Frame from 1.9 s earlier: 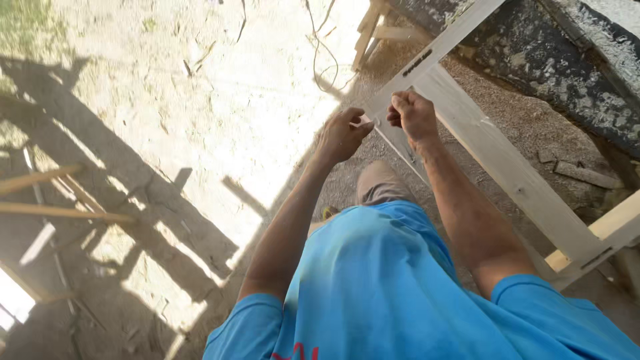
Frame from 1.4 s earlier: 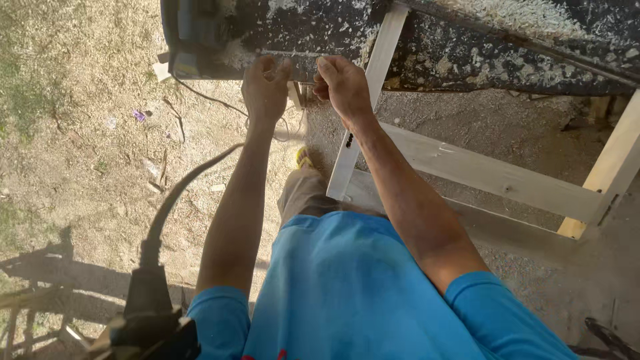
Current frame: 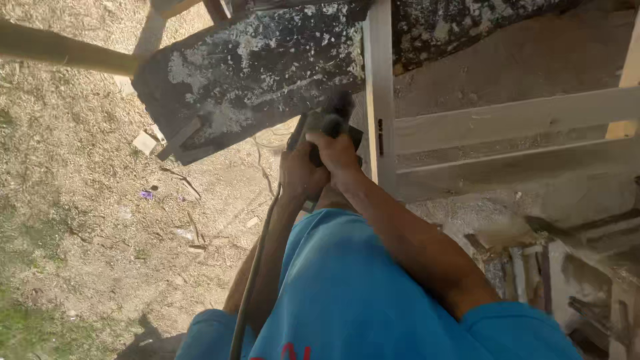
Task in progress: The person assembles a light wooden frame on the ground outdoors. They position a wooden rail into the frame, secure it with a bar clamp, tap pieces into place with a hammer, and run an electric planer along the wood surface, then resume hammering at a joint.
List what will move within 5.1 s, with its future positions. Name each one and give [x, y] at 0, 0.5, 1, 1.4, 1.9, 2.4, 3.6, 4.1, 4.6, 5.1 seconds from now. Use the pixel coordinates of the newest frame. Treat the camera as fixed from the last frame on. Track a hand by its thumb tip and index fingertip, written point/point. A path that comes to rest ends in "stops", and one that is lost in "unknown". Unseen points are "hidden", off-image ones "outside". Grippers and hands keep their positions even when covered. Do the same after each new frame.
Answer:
dark electric planer with power cord: [328, 135] [459, 203] [622, 249] outside outside outside [624, 123] outside outside outside
left hand: [327, 161]/[321, 148] [437, 230]/[434, 224] [504, 256]/[509, 258] [555, 218]/[554, 216] [583, 174]/[573, 171] [586, 178]/[583, 187] [589, 186]/[595, 198] [573, 161]/[542, 182] [572, 148]/[545, 163] [613, 123]/[568, 152]
right hand: [308, 135]/[313, 133] [470, 227]/[469, 214] outside outside outside outside [610, 127]/[595, 116] outside/[637, 89] outside outside

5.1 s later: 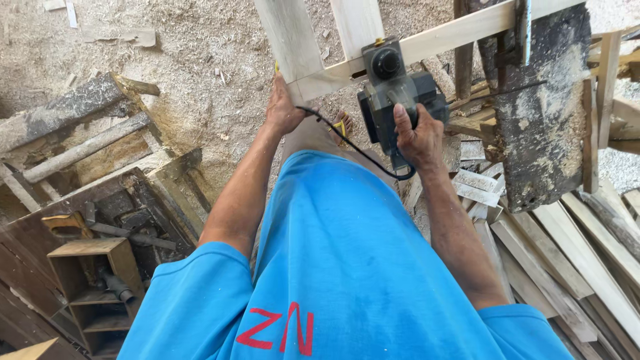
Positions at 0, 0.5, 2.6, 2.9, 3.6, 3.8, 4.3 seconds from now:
dark electric planer with power cord: [398, 102] [380, 44] hidden outside [412, 71] [413, 80] [404, 93]
left hand: [318, 107]/[279, 67] [310, 106]/[286, 80] outside [247, 9]/[240, 11] [313, 103]/[290, 77] [328, 108]/[313, 83] [329, 122]/[301, 68]
right hand: [399, 106]/[402, 123] [380, 43]/[388, 60] unknown

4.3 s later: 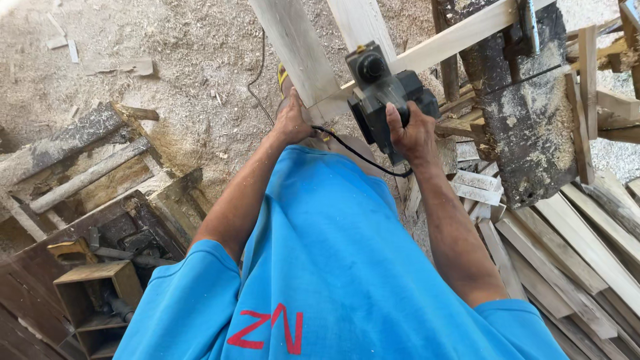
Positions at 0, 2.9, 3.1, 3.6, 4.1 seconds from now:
dark electric planer with power cord: [388, 102] hidden [406, 71] [411, 109] [384, 73]
left hand: [321, 135]/[289, 86] [294, 63]/[286, 58] [326, 103]/[318, 96] [339, 124]/[331, 115] [315, 105]/[307, 97]

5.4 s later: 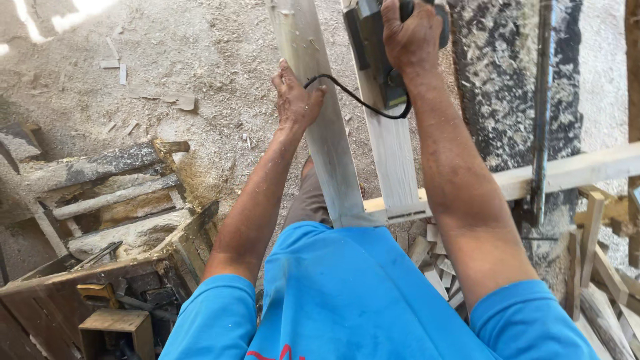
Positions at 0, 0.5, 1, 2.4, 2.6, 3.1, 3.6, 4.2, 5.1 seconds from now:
dark electric planer with power cord: [390, 35] hidden hidden outside [389, 26] outside outside [346, 60] [318, 3]
left hand: [323, 91]/[276, 62] [317, 64]/[270, 40] [309, 64]/[297, 54] [289, 71]/[282, 77] [304, 103]/[302, 101] [306, 82]/[300, 84] [301, 80]/[296, 83] [289, 130]/[285, 129] [265, 105]/[261, 112]

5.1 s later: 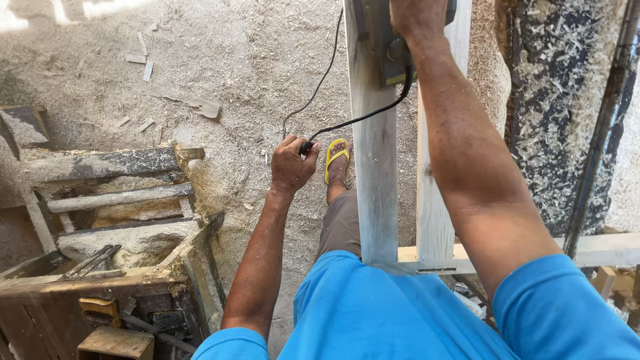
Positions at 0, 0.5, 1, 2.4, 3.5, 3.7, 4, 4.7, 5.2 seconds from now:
dark electric planer with power cord: [405, 69] [395, 36] [406, 132] hidden [493, 78] [504, 82] [512, 97] [521, 215] [496, 316]
left hand: [318, 144]/[310, 149] [314, 152]/[307, 156] [326, 182]/[321, 182] [312, 167]/[305, 167] [391, 35]/outside [395, 29]/outside [416, 20]/outside [374, 179]/[379, 161] [393, 263]/[398, 241]

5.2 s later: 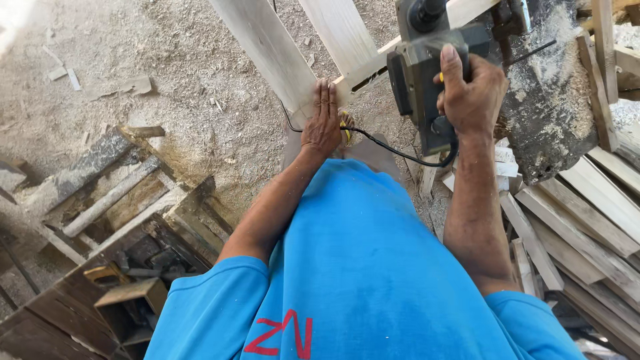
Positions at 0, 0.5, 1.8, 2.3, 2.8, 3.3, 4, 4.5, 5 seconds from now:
dark electric planer with power cord: [435, 72] [408, 102] [318, 126] [292, 94] [294, 80] [296, 65] [126, 222] [18, 302] hidden
left hand: [343, 112]/[331, 81] [319, 133]/[295, 104] [270, 162]/[251, 139] [260, 163]/[237, 141] [260, 167]/[235, 153] [276, 164]/[274, 160] [230, 201]/[230, 202] [180, 204]/[183, 203] [116, 249]/[132, 248]
right hand: [449, 49]/[443, 78] [407, 93]/[411, 110] [316, 141]/[329, 140] [288, 96]/[306, 100] unknown

